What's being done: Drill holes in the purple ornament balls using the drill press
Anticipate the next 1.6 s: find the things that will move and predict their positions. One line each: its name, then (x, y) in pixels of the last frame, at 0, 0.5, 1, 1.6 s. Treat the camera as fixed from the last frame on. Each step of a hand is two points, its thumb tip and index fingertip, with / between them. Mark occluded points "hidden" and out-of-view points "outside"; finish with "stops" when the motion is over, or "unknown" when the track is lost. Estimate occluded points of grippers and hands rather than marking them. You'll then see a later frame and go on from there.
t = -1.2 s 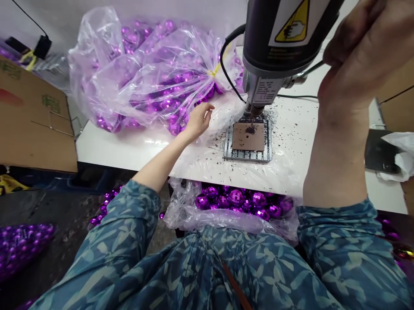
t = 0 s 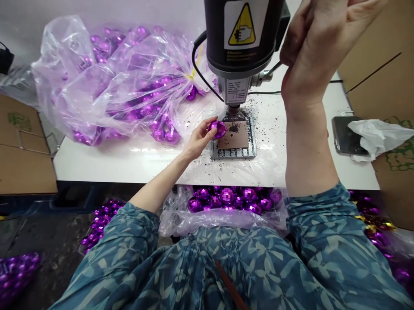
purple faceted ornament ball: (218, 129) (227, 129) (233, 130) (234, 131)
drill press lever with red knob: (279, 65) (278, 66) (277, 72) (276, 81)
left hand: (217, 129)/(217, 119) (230, 137)/(224, 123) (236, 138)/(230, 122) (237, 140)/(230, 124)

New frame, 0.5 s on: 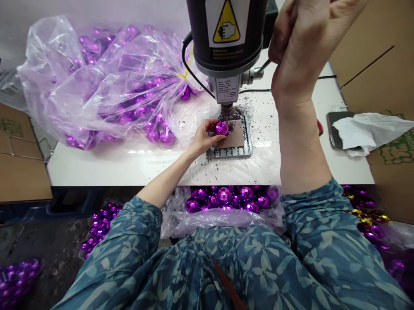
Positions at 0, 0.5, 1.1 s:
drill press lever with red knob: (268, 63) (267, 69) (265, 78)

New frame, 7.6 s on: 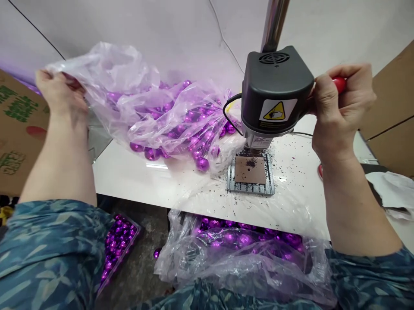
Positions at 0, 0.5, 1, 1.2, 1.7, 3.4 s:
yellow-tied plastic bag of purple ornaments: hidden hidden (172, 127) (173, 122) hidden (163, 125)
drill press lever with red knob: (312, 102) (313, 104) (312, 104) (311, 102) (311, 103) (300, 112)
right hand: (324, 77)/(317, 82) (324, 75)/(317, 84) (324, 76)/(319, 82) (324, 77)/(318, 83) (327, 75)/(316, 83) (352, 21)/(313, 63)

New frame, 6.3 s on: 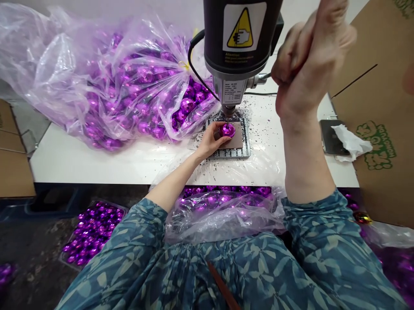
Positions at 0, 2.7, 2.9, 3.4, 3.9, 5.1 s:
purple faceted ornament ball: hidden hidden hidden (207, 122) (220, 128) (227, 131)
left hand: (231, 138)/(225, 125) (224, 155)/(233, 160) (191, 111)/(194, 96) (206, 120)/(208, 108) (223, 134)/(219, 122) (233, 138)/(225, 124)

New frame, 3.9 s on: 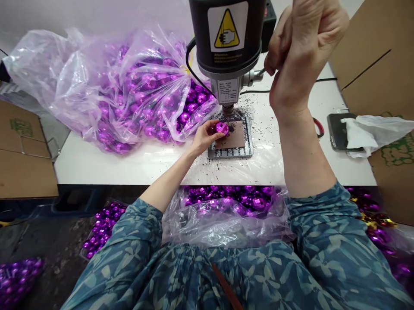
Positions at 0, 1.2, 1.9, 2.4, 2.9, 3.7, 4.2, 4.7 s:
purple faceted ornament ball: hidden hidden hidden hidden hidden hidden (187, 102) (215, 121)
drill press lever with red knob: (265, 70) hidden (261, 81) (262, 83) (266, 73) (263, 66) stops
left hand: (225, 134)/(221, 122) (235, 137)/(227, 124) (235, 137)/(226, 125) (235, 137)/(226, 125) (233, 134)/(223, 125) (191, 119)/(193, 114) (184, 98)/(186, 96) (213, 118)/(213, 113)

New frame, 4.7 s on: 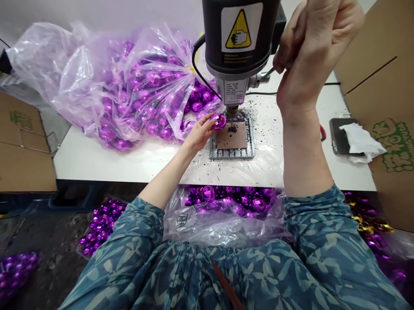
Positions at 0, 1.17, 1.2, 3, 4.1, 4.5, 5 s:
purple faceted ornament ball: (218, 121) (232, 131) (232, 131) hidden hidden hidden hidden
purple faceted ornament ball: hidden hidden hidden hidden (196, 99) (216, 119) (227, 126)
left hand: (216, 118)/(216, 114) (236, 139)/(229, 125) (236, 139)/(229, 126) (231, 178)/(229, 169) (192, 95)/(196, 92) (213, 117)/(214, 110) (228, 134)/(223, 121)
right hand: outside/(296, 30) outside/(293, 37) outside/(290, 42) outside/(301, 39) outside/(305, 40) outside/(301, 30) outside/(298, 34)

